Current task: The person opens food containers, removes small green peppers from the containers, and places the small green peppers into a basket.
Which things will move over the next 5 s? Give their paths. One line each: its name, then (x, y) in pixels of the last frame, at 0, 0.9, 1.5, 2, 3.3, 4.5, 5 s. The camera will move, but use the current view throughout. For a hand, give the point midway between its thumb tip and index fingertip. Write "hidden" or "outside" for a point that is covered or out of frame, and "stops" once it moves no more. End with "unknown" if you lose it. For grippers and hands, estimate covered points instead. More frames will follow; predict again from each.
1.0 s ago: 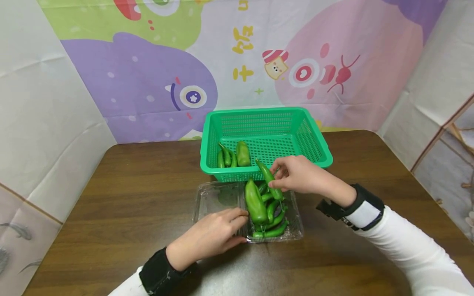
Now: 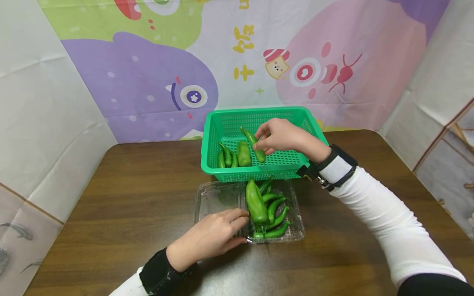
slender small green pepper: (255, 145) (249, 129) (251, 134) (254, 141) (256, 157) stops
right hand: (251, 144) (246, 128) (249, 135) (253, 137) (252, 153) stops

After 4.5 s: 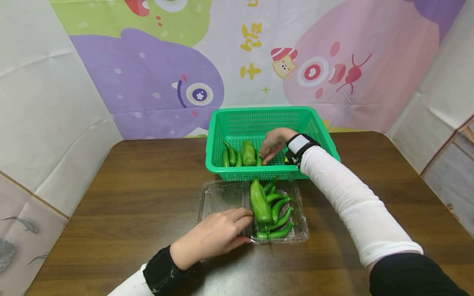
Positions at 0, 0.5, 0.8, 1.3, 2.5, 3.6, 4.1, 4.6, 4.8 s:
right hand: (256, 154) (256, 154) (256, 153) (258, 150) (265, 136) (268, 177) (266, 191) (264, 194) (263, 194)

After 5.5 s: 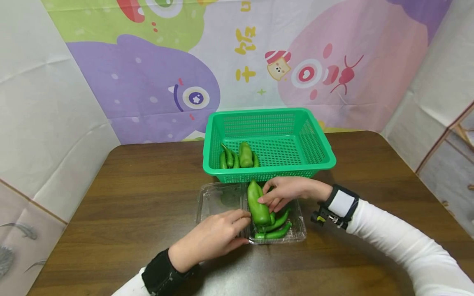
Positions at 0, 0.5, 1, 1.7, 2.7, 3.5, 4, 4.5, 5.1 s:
large plump green pepper: (258, 204) (258, 204) (259, 203) (262, 200) (269, 192) (268, 150) (264, 133) (259, 125) (257, 130)
right hand: (258, 195) (257, 194) (258, 194) (258, 196) (264, 187) (264, 146) (260, 131) (254, 127) (255, 128)

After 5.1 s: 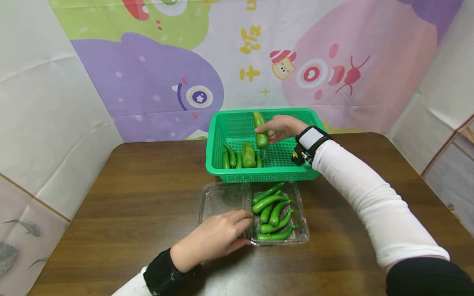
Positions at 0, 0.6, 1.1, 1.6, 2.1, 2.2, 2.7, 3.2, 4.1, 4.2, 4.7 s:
large plump green pepper: (261, 130) (264, 140) (266, 149) (266, 153) stops
right hand: (259, 128) (261, 137) (262, 146) (261, 151) (262, 150) (263, 149) (265, 148) (266, 148) (267, 146) (267, 144) (270, 130)

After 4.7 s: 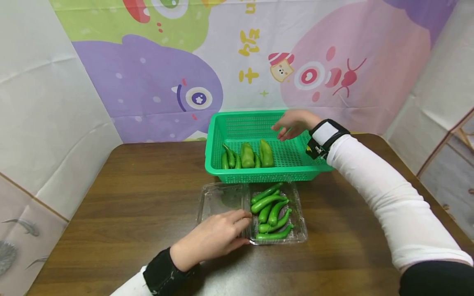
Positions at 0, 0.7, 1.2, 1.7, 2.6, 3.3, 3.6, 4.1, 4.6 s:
right hand: (269, 131) (276, 142) (277, 169) (275, 193) (268, 207) (267, 210) (270, 211) (272, 208) (277, 203)

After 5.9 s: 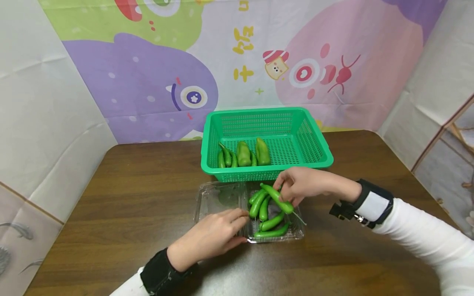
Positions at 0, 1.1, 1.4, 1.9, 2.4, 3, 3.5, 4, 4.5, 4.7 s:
curved small green pepper: (278, 198) (271, 153) (269, 142) (265, 128) (267, 132) (272, 141) (274, 150) (274, 154) stops
right hand: (274, 192) (269, 150) (268, 141) (263, 128) (265, 131) (269, 138) (270, 146) (270, 151) stops

